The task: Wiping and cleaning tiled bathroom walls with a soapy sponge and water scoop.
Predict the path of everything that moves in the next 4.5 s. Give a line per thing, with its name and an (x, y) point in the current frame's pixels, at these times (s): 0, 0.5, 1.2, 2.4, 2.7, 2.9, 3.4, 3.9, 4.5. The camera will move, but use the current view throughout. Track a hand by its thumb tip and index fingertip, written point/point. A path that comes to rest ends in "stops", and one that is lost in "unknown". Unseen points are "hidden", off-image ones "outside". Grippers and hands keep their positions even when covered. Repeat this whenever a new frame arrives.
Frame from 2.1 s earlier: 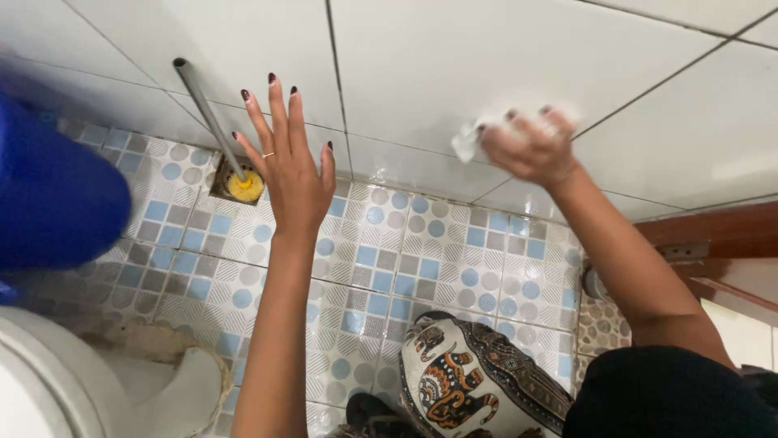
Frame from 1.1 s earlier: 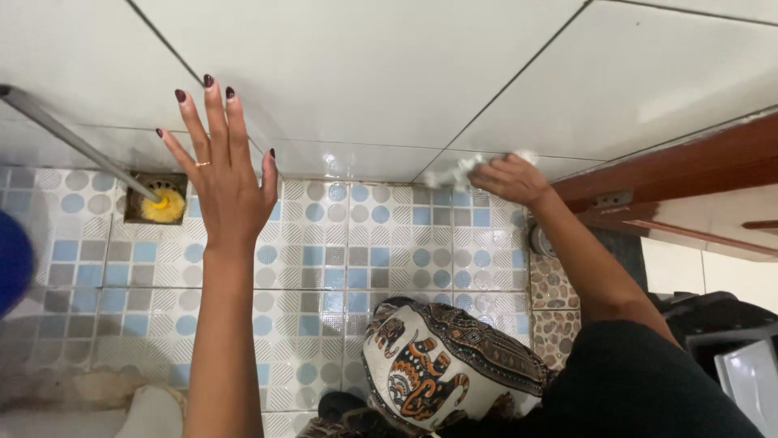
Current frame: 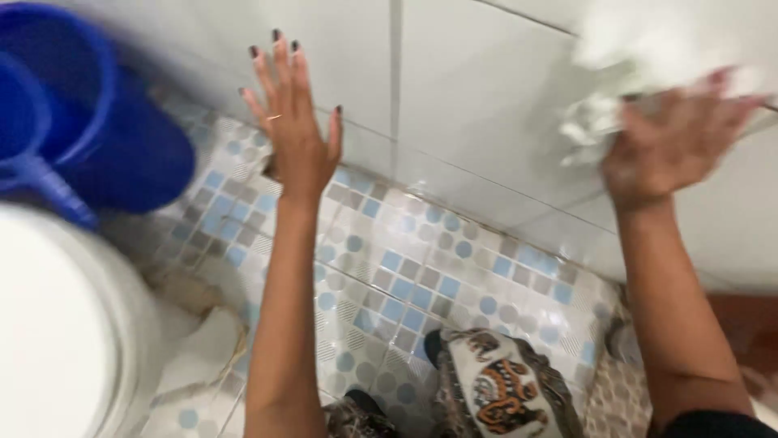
white mesh bath sponge: (632, 79) outside (295, 59) outside (370, 153) (327, 88) (371, 145) (398, 243) (272, 429)
left hand: (334, 113)/(295, 56) (213, 138)/(121, 105) (239, 150)/(167, 118) (272, 132)/(210, 86) (279, 147)/(219, 107) (262, 157)/(204, 119) (280, 209)/(253, 166) (348, 305)/(311, 275) (302, 420)/(247, 431)
right hand: (626, 120)/(636, 96) (283, 19)/outside (339, 88)/(304, 76) outside (385, 157)/(374, 150) (342, 104)/(334, 97) (384, 154)/(373, 146) (402, 228)/(393, 228) (295, 398)/(275, 395)

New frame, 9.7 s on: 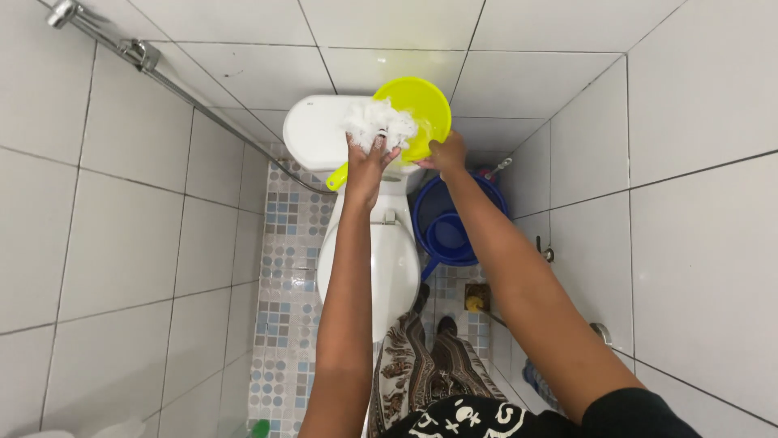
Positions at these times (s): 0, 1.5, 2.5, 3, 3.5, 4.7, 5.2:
white mesh bath sponge: (379, 125) outside hidden hidden outside outside (580, 173)
left hand: (380, 140)/(358, 121) outside unknown
right hand: (430, 142)/(427, 132) outside outside outside outside outside outside/(746, 343)

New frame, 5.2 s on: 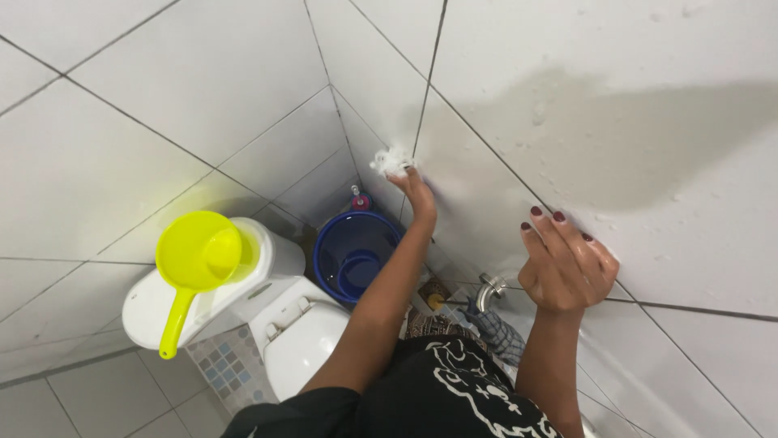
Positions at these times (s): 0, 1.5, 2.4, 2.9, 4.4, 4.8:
white mesh bath sponge: (393, 163) outside (435, 204) (493, 240) outside outside
left hand: (409, 163)/(385, 164) outside (468, 228)/(461, 212) (512, 277)/(491, 240) outside outside
right hand: (549, 233)/(524, 238) (538, 218)/(519, 221) (618, 288)/(607, 285) (652, 323)/(644, 325) (704, 316)/(683, 333) (694, 307)/(674, 325)

